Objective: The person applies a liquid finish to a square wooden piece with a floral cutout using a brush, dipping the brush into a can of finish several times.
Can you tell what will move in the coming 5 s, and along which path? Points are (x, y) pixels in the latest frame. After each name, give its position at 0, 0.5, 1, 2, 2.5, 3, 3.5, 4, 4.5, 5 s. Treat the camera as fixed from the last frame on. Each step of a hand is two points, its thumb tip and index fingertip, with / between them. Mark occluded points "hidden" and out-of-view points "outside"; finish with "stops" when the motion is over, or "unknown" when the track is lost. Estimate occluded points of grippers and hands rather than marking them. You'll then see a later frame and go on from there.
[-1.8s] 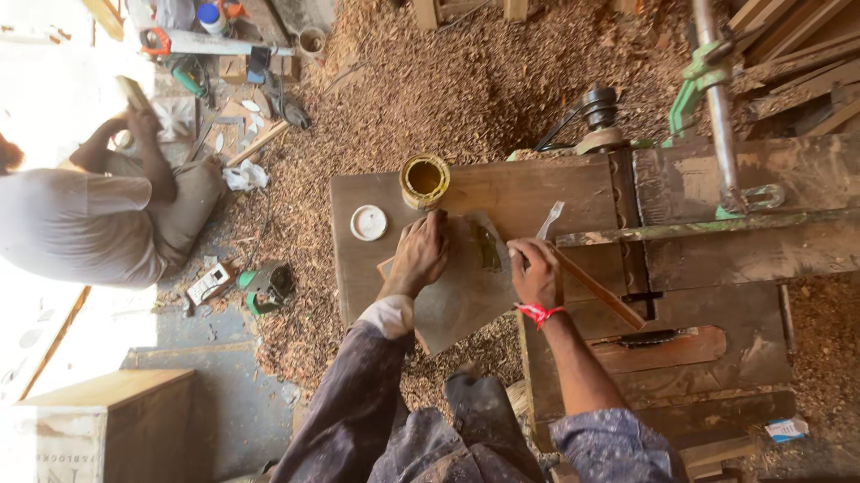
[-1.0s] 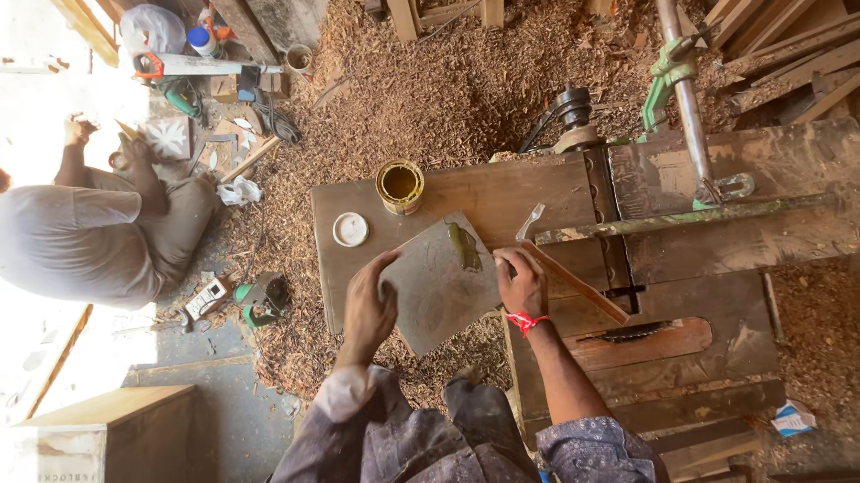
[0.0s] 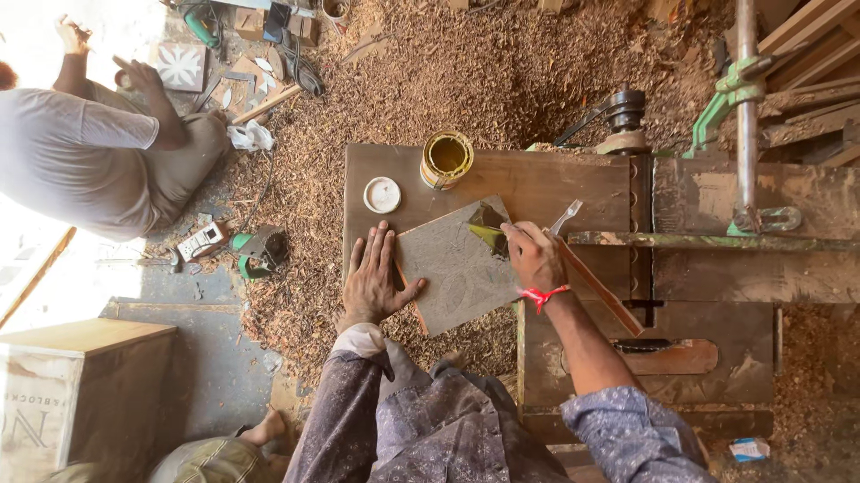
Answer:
thin orange spreader strip: (486, 229) (468, 219) (476, 213) (468, 210) (469, 211) (469, 212) (499, 229) (515, 274) (481, 212) (492, 244)
right hand: (510, 240)/(503, 228) (508, 215)/(488, 202) (508, 211)/(499, 196) (506, 209)/(494, 198) (503, 213)/(492, 198) (503, 216)/(497, 202) (533, 235)/(525, 226) (528, 308)/(535, 297) (519, 212)/(508, 205) (529, 247)/(516, 234)

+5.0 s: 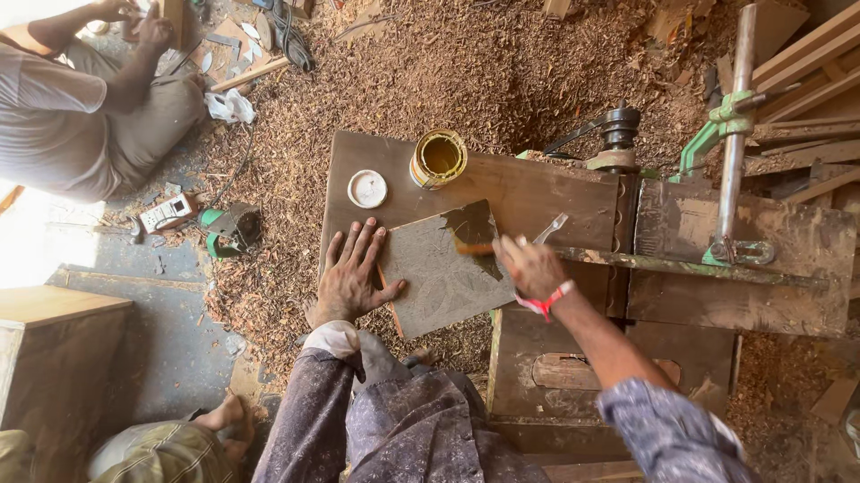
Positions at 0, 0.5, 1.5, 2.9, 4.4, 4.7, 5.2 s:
thin orange spreader strip: (474, 248) (470, 219) (465, 218) (463, 215) (484, 274) (510, 282) (516, 267)
right hand: (510, 255)/(499, 240) (514, 216)/(497, 207) (502, 220)/(493, 211) (499, 221)/(489, 212) (522, 280)/(506, 267) (527, 281)/(524, 269) (545, 283)/(537, 266)

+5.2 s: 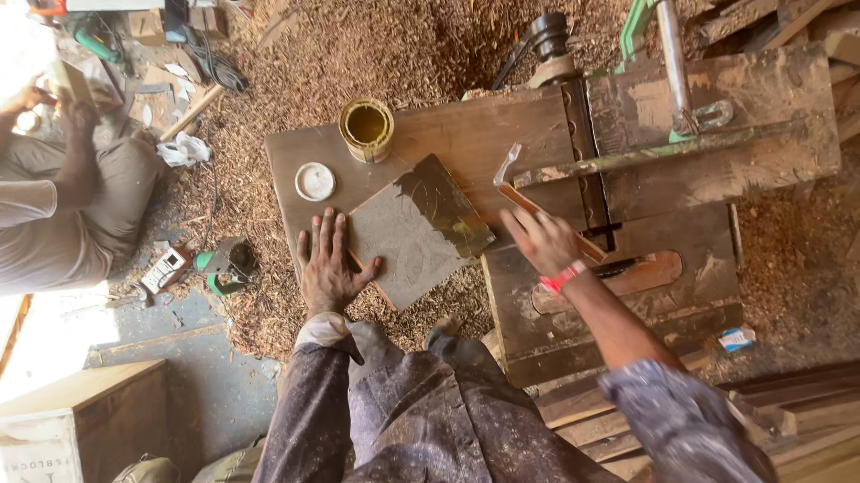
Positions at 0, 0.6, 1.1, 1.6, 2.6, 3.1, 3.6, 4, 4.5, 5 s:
thin orange spreader strip: (488, 220) (483, 247) (468, 230) (452, 194) (419, 245) (457, 210) (399, 286) (423, 277) (459, 232) (418, 280)
left hand: (380, 257)/(337, 215) (380, 257)/(338, 216) (379, 257)/(335, 215) (374, 255)/(332, 213) (355, 254)/(324, 209) (360, 265)/(328, 211) stops
right hand: (521, 226)/(507, 213) (520, 246)/(509, 235) (497, 255)/(491, 239) (489, 210)/(475, 194) (436, 282)/(434, 262) (468, 243)/(471, 230) (404, 306)/(408, 291) (437, 309)/(437, 289) (462, 261)/(467, 251) (421, 305)/(424, 295)

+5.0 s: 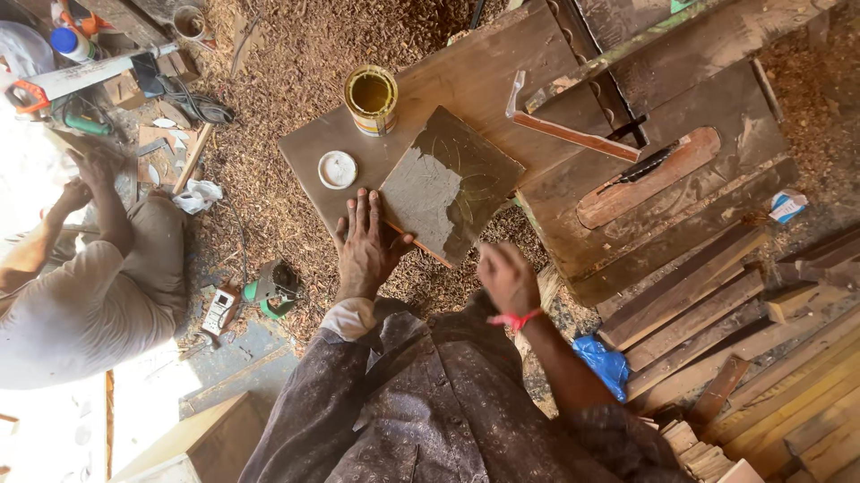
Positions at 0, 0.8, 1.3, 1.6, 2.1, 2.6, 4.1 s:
square wooden tile with floral pattern: (449, 186) (448, 192) (449, 190) (452, 188) (454, 193) (456, 202) (451, 204)
thin orange spreader strip: (472, 237) (427, 192) (437, 141) (438, 163) (432, 155) (438, 158) (432, 182)
left hand: (417, 236)/(370, 191) (415, 234)/(369, 195) (417, 236)/(372, 198) (419, 238)/(373, 199) (423, 239)/(376, 202) (425, 247)/(379, 208) (423, 252)/(362, 205)
right hand: (481, 260)/(481, 250) (436, 217)/(439, 201) (455, 172)/(452, 156) (455, 184)/(454, 181) (470, 145)/(450, 133) (466, 139)/(447, 126) (448, 196)/(441, 190)

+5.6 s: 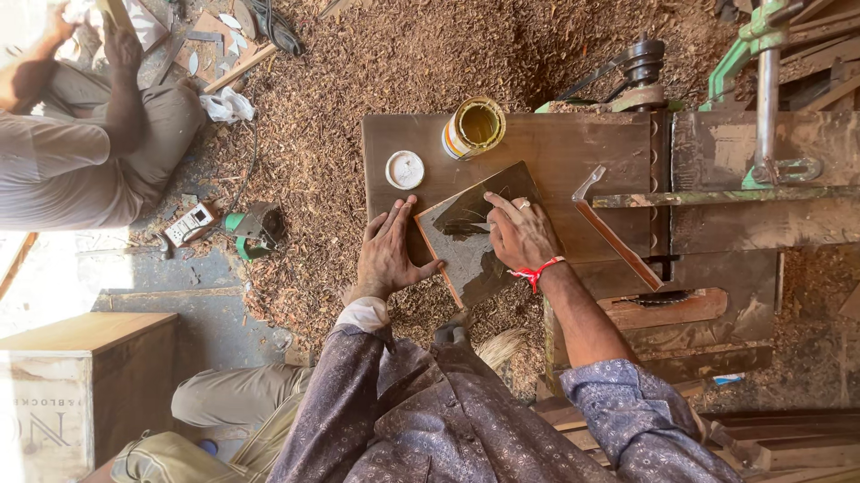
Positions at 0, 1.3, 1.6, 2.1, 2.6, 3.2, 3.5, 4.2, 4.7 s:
thin orange spreader strip: (473, 219) (545, 248) (531, 241) (488, 190) (432, 217) (431, 211) (476, 203) (490, 161) (502, 129)
left hand: (446, 265)/(408, 194) (474, 214)/(478, 185) (478, 212)/(478, 185) (430, 238)/(409, 204) (431, 244)/(397, 201) (430, 244)/(390, 199) stops
right hand: (497, 230)/(495, 221) (555, 271)/(548, 257) (537, 247)/(535, 239) (493, 214)/(493, 202) (451, 251)/(449, 232) (444, 243)/(443, 229) (475, 236)/(478, 223) (495, 117)/(502, 117) (531, 121)/(530, 125)

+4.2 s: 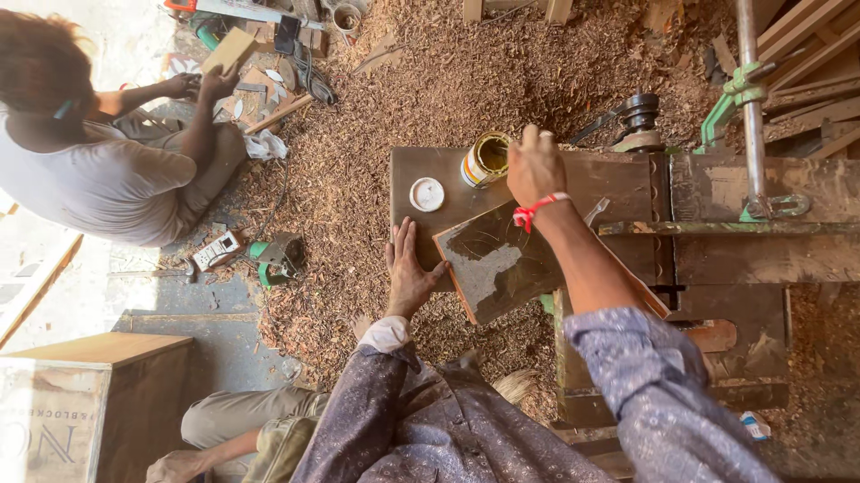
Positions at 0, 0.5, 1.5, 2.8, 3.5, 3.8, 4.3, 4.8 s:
thin orange spreader strip: (505, 193) (516, 164) (467, 250) (440, 247) (486, 291) (504, 249) (483, 220) (449, 237)
right hand: (511, 151)/(516, 153) (542, 158)/(541, 162) (487, 281)/(481, 268) (458, 270)/(458, 253) (502, 302)/(498, 289) (507, 263)/(509, 256) (495, 240)/(497, 244) (474, 248)/(466, 238)

